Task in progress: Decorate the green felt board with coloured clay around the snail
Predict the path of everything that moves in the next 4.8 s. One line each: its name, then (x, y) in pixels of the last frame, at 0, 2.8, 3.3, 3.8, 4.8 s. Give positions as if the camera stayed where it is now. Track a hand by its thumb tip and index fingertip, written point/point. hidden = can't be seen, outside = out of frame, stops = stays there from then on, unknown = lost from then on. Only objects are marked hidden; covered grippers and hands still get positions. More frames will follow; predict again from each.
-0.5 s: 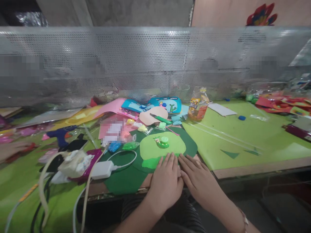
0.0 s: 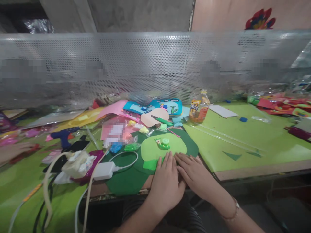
right hand: (180, 169)/(172, 160) (181, 170)/(178, 158) (181, 170)/(178, 158) (184, 167)/(184, 152) (185, 171)/(178, 160)

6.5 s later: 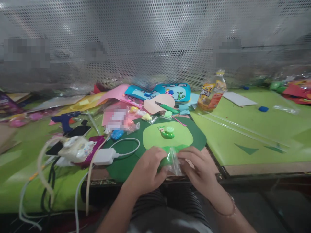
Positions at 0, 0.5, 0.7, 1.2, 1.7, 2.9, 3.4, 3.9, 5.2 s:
small plastic bag of green clay: (169, 161) (171, 170) (172, 171) (171, 167) (174, 169) (157, 154) (131, 131) stops
left hand: (164, 166)/(169, 159) (167, 174)/(171, 166) (168, 174)/(171, 166) (168, 171)/(170, 164) (173, 174)/(171, 169) (156, 154)/(155, 149) (147, 146)/(142, 134) (178, 171)/(179, 159) (115, 206)/(119, 198)
right hand: (184, 161)/(175, 158) (184, 171)/(180, 168) (183, 174)/(177, 170) (178, 168)/(173, 167) (179, 169)/(175, 169) (192, 153)/(192, 150) (187, 157)/(177, 154) (188, 169)/(178, 155) (189, 168)/(183, 150)

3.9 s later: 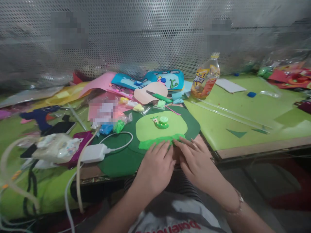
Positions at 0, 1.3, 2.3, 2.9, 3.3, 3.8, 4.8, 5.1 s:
left hand: (173, 160)/(174, 148) (112, 201)/(115, 192) (171, 161)/(168, 144) (169, 160)/(167, 144) stops
right hand: (183, 158)/(173, 145) (184, 156)/(177, 139) (181, 155)/(174, 139) (176, 162)/(173, 143) (179, 161)/(177, 143) (184, 155)/(179, 140) (181, 155)/(180, 138) (185, 154)/(185, 139)

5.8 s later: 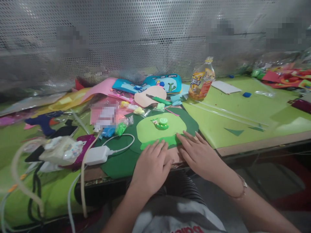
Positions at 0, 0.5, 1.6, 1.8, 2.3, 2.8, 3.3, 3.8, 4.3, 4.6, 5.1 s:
right hand: (182, 150)/(176, 140) (184, 149)/(181, 141) (182, 155)/(174, 143) (183, 155)/(173, 143) (184, 153)/(173, 142) (181, 156)/(171, 145) (182, 155)/(172, 144) (183, 155)/(172, 144) (181, 156)/(170, 143) (182, 156)/(171, 143) (179, 159)/(173, 144)

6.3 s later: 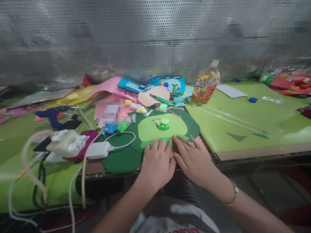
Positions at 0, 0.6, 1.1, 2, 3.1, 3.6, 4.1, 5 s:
small plastic bag of green clay: (125, 125) (125, 125) (125, 125) (125, 125) (127, 121) (153, 139) (162, 151) (162, 153)
left hand: (172, 155)/(172, 141) (175, 156)/(172, 140) (170, 157)/(167, 137) (156, 162)/(152, 148) (130, 129)/(125, 117) (146, 144)/(152, 135) (164, 154)/(159, 149) (163, 153)/(158, 150)
right hand: (177, 153)/(173, 139) (183, 150)/(179, 142) (186, 150)/(183, 145) (181, 147)/(176, 135) (165, 159)/(158, 145) (177, 149)/(170, 145) (174, 154)/(167, 154) (170, 157)/(172, 161)

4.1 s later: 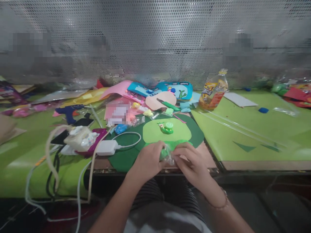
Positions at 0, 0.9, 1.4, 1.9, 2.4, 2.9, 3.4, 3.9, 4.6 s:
small plastic bag of green clay: (166, 154) (166, 156) (164, 158) (139, 138) (135, 138) (148, 148) (149, 160) (150, 154) (133, 122)
left hand: (168, 157)/(163, 152) (167, 156)/(162, 153) (167, 157)/(163, 158) (145, 140)/(137, 133) (141, 139)/(134, 134) (152, 152)/(149, 140) (156, 166)/(156, 153) (155, 158)/(148, 161) (140, 136)/(137, 127)
right hand: (179, 158)/(171, 157) (174, 160)/(176, 164) (171, 162)/(166, 162) (203, 144)/(199, 142) (197, 143)/(193, 143) (176, 149)/(170, 146) (161, 166)/(148, 162) (157, 180)/(147, 162) unknown

